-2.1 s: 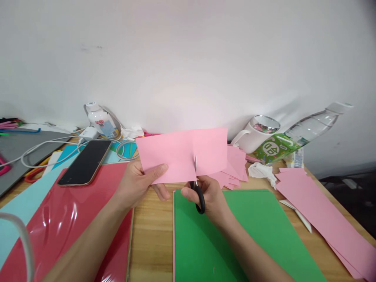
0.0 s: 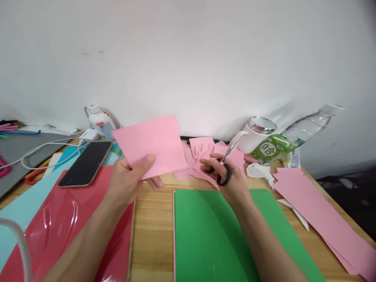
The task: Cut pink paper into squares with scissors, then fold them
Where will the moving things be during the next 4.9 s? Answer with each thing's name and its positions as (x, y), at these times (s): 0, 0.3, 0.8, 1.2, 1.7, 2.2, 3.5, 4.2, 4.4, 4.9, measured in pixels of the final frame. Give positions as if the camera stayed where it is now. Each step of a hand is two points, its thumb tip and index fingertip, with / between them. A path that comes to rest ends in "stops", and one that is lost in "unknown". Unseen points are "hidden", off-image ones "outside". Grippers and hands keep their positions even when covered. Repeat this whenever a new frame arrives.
black-handled scissors: (223, 164) (213, 169) (236, 164) (251, 176) (193, 187) (194, 186) (197, 184) stops
pink paper piece: (153, 146) (170, 165) (179, 154) (173, 149) (157, 150) (164, 155) (170, 157) stops
left hand: (158, 160)/(160, 172) (166, 174)/(168, 188) (162, 163)/(161, 160) (157, 158)/(155, 158) (155, 161)/(156, 157) (165, 165)/(162, 166) (170, 166)/(170, 169) (171, 167)/(170, 173) stops
right hand: (210, 162)/(209, 159) (205, 165)/(201, 165) (219, 159)/(227, 156) (233, 163)/(244, 158) (181, 197)/(180, 187) (182, 197)/(180, 186) (181, 193)/(189, 184) stops

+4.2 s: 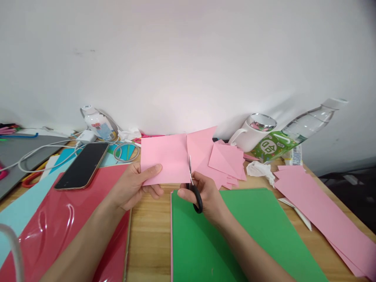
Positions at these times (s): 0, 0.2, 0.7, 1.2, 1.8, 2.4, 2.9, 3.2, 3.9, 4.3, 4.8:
right hand: (175, 196)/(185, 186) (176, 195)/(186, 187) (175, 194)/(186, 187) (176, 194)/(185, 185) (176, 193)/(186, 185) (176, 193)/(186, 186) (176, 191)/(184, 184) (177, 190)/(183, 183) (178, 192)/(184, 182) (177, 193)/(183, 178) (176, 193)/(184, 167)

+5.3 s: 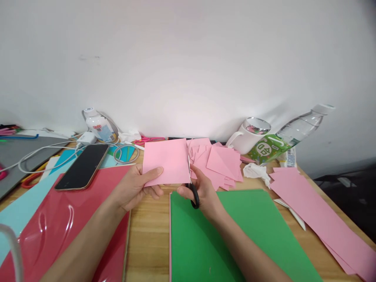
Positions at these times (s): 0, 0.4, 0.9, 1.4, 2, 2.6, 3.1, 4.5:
right hand: (175, 193)/(186, 165) (176, 192)/(186, 165) (177, 190)/(185, 165) (177, 188)/(185, 165) (177, 187)/(185, 166) (177, 190)/(187, 163) (178, 189)/(187, 164) (177, 185)/(187, 167)

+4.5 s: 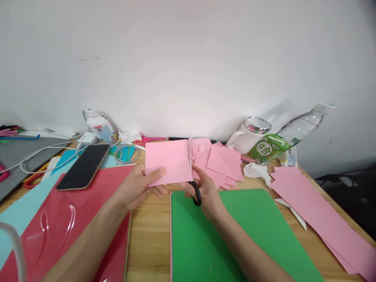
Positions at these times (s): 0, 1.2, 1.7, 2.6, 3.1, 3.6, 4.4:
black-handled scissors: (193, 181) (204, 172) (225, 172) (196, 178) (190, 179) (202, 173) (201, 174)
pink paper piece: (169, 161) (164, 160) (166, 159) (169, 162) (169, 162) (163, 154) (170, 157)
left hand: (168, 172)/(168, 176) (164, 169)/(163, 174) (169, 172)/(167, 177) (161, 178)/(166, 174) (158, 178)/(164, 177) (154, 163)/(154, 170) (165, 178)/(168, 154)
right hand: (177, 184)/(188, 167) (194, 168)/(197, 170) (211, 165)/(217, 160) (195, 176)/(190, 166) (193, 182)/(185, 174) (190, 175)/(193, 165) (192, 176)/(193, 167)

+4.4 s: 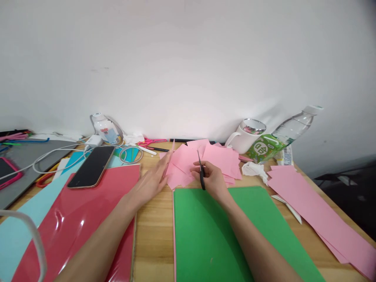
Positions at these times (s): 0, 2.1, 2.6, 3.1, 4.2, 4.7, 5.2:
black-handled scissors: (201, 172) hidden (107, 193) stops
pile of pink paper squares: (207, 160) (207, 160) (202, 162) (199, 163) (187, 171) (188, 172) (185, 171)
right hand: (193, 174)/(194, 166) (164, 221)/(156, 211) (232, 162)/(236, 157) (220, 158)/(227, 155) (198, 164)/(202, 157) (218, 171)/(224, 167) (198, 166)/(203, 160)

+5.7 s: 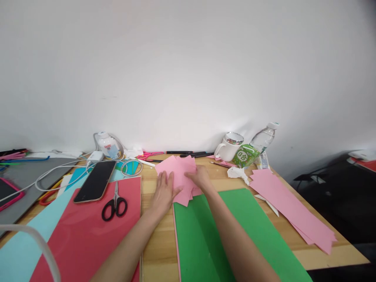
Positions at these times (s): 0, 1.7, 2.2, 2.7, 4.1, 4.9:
pile of pink paper squares: (179, 178) (192, 162) (183, 172) (182, 168) (185, 173) (181, 177)
left hand: (180, 188)/(174, 174) (178, 179)/(172, 167) (177, 179)/(169, 180) (170, 178)/(168, 179) (170, 177)/(169, 175) (178, 172)/(177, 171)
right hand: (184, 173)/(187, 171) (193, 175)/(197, 167) (186, 180)/(187, 172) (192, 174)/(195, 161) (204, 165)/(205, 155) (185, 168)/(182, 163)

